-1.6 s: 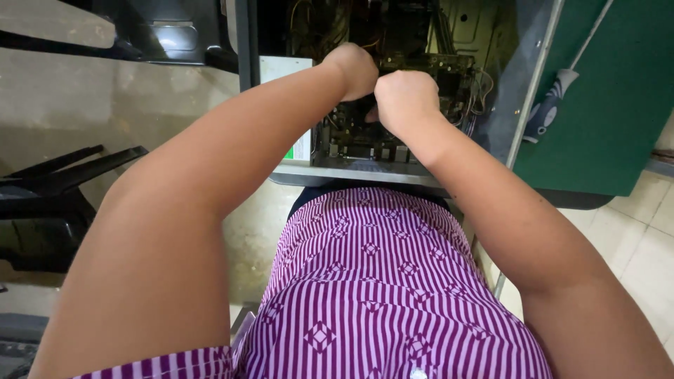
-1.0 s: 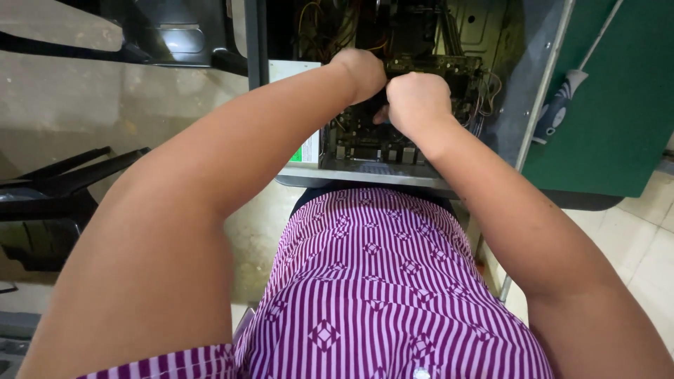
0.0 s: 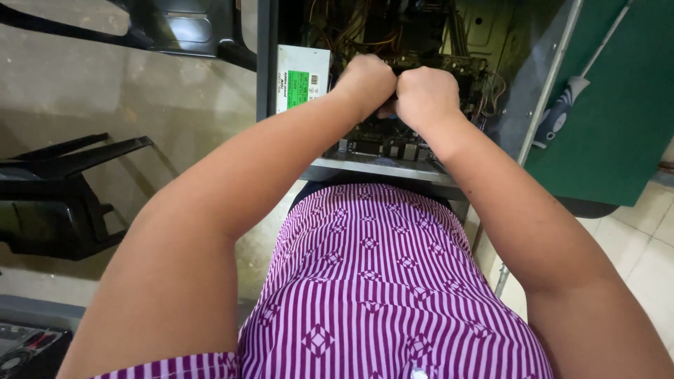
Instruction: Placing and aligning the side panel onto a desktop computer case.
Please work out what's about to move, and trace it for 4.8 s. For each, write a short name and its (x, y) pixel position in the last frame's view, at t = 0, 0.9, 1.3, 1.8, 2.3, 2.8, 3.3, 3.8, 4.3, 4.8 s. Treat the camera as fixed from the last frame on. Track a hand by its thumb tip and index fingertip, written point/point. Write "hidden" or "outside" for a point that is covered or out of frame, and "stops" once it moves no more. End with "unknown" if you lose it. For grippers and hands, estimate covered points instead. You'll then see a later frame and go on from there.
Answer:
left hand: (371, 97)/(375, 97) (355, 84)/(366, 80) (360, 77)/(360, 86) (363, 75)/(361, 87) (369, 79)/(369, 80) (368, 78)/(373, 84) (375, 79)/(374, 89) (373, 79)/(380, 79) (371, 97)/(365, 105) (375, 101)/(372, 105)
right hand: (382, 110)/(412, 111) (378, 114)/(409, 110) (377, 114)/(410, 112) (379, 116)/(408, 110) (377, 115)/(408, 107) (379, 117)/(407, 108) (380, 117)/(412, 111) (384, 106)/(392, 77) (440, 97)/(431, 95) (442, 89)/(432, 76)

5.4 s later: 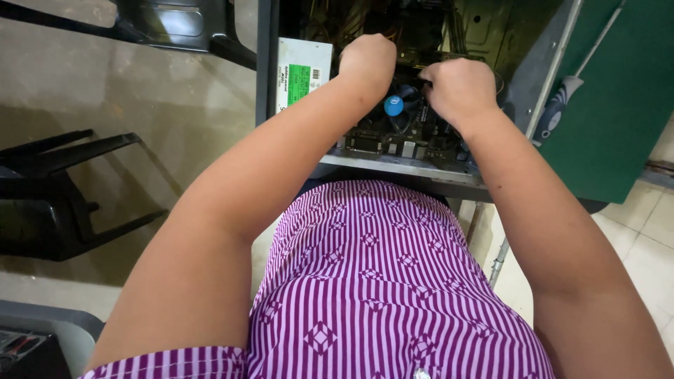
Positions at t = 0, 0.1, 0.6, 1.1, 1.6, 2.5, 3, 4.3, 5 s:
left hand: (362, 73)/(375, 75) (361, 69)/(376, 73) (367, 63)/(380, 64) (372, 69)/(382, 74) (398, 108)/(399, 105) (387, 108)/(397, 105) (377, 131)/(404, 85) outside outside
right hand: (430, 87)/(422, 72) (438, 84)/(420, 75) (453, 90)/(440, 95) (451, 91)/(441, 98) (454, 90)/(445, 96) (444, 92)/(439, 96) (440, 80)/(443, 68) (519, 74)/(507, 64) outside

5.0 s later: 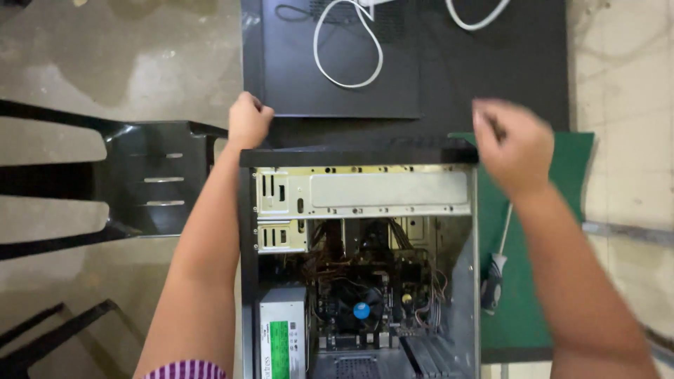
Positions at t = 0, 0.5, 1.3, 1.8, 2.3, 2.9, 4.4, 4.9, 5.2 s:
black vented computer side panel: (341, 47) (342, 56) (308, 73) (278, 74) (263, 73) (132, 119) (432, 286) (402, 258) (371, 282)
white power strip with cables: (384, 2) outside outside outside outside outside hidden hidden hidden
left hand: (264, 108)/(257, 108) (279, 128)/(272, 123) (243, 136)/(236, 119) (203, 130)/(191, 117) (197, 128)/(184, 113) (89, 211)/(91, 229) outside (284, 374)/(256, 331) (206, 313)/(196, 268)
right hand: (475, 115)/(479, 109) (366, 17)/(362, 14) (385, 15)/outside (382, 5)/outside (387, 9)/(382, 3) (394, 82)/(377, 22) (562, 254)/(560, 231) (476, 302)/(490, 301) (618, 351)/(549, 311)

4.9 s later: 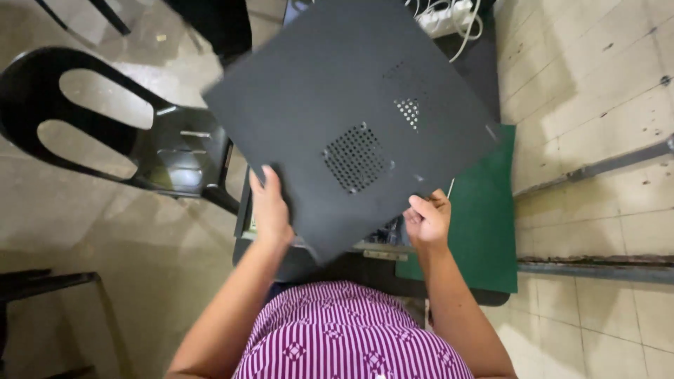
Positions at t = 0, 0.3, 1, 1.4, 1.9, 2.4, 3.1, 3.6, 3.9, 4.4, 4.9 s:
black vented computer side panel: (353, 121) (331, 130) (347, 149) (320, 156) (325, 162) (329, 165) (332, 170) (335, 168) (333, 167) stops
left hand: (264, 157)/(249, 156) (219, 136)/(217, 125) (259, 182)/(244, 184) (244, 145)/(241, 135) (262, 142)/(258, 128) (265, 146)/(255, 130) (263, 147)/(249, 127) (262, 147)/(250, 129) (264, 145)/(254, 129) (246, 174)/(240, 166) (265, 172)/(262, 154)
right hand: (412, 198)/(422, 197) (494, 196)/(454, 181) (389, 199)/(393, 200) (347, 299)/(346, 302) (411, 229)/(407, 232) (411, 215)/(416, 198) (408, 209)/(421, 195) (408, 206)/(418, 197) (409, 207)/(418, 197) (422, 202)/(418, 196) (419, 201)/(416, 195)

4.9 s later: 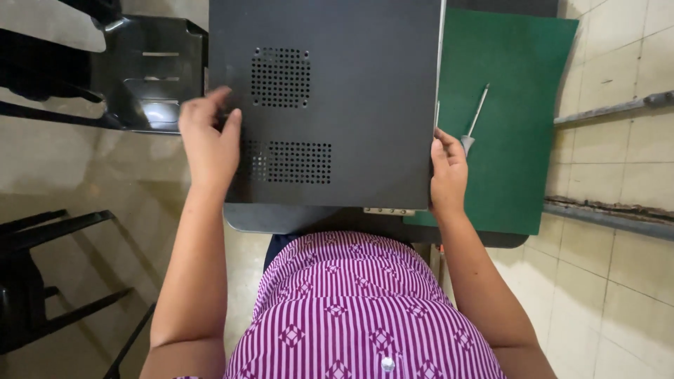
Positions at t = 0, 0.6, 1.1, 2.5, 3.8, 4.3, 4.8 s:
black vented computer side panel: (324, 97) (320, 95) (325, 90) (312, 99) (241, 155) (196, 107) (358, 93)
left hand: (239, 115)/(230, 91) (232, 122)/(195, 96) (228, 107)/(200, 78) (229, 134)/(204, 115) (222, 136)/(243, 51) (105, 26)/(182, 40) (163, 94)/(191, 72)
right hand: (440, 141)/(436, 131) (425, 150)/(433, 138) (424, 149)/(429, 138) (421, 154)/(434, 141) unknown

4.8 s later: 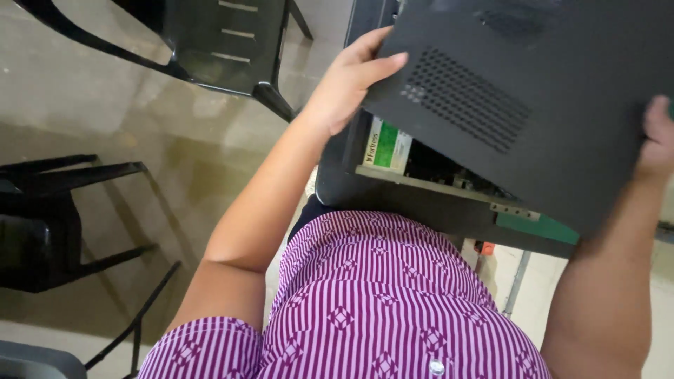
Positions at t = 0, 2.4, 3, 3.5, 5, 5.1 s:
black vented computer side panel: (532, 84) outside (509, 65) (486, 86) (494, 80) (492, 79)
left hand: (397, 53)/(411, 34) outside outside (400, 41)/(387, 1) (404, 39)/outside (402, 40)/outside

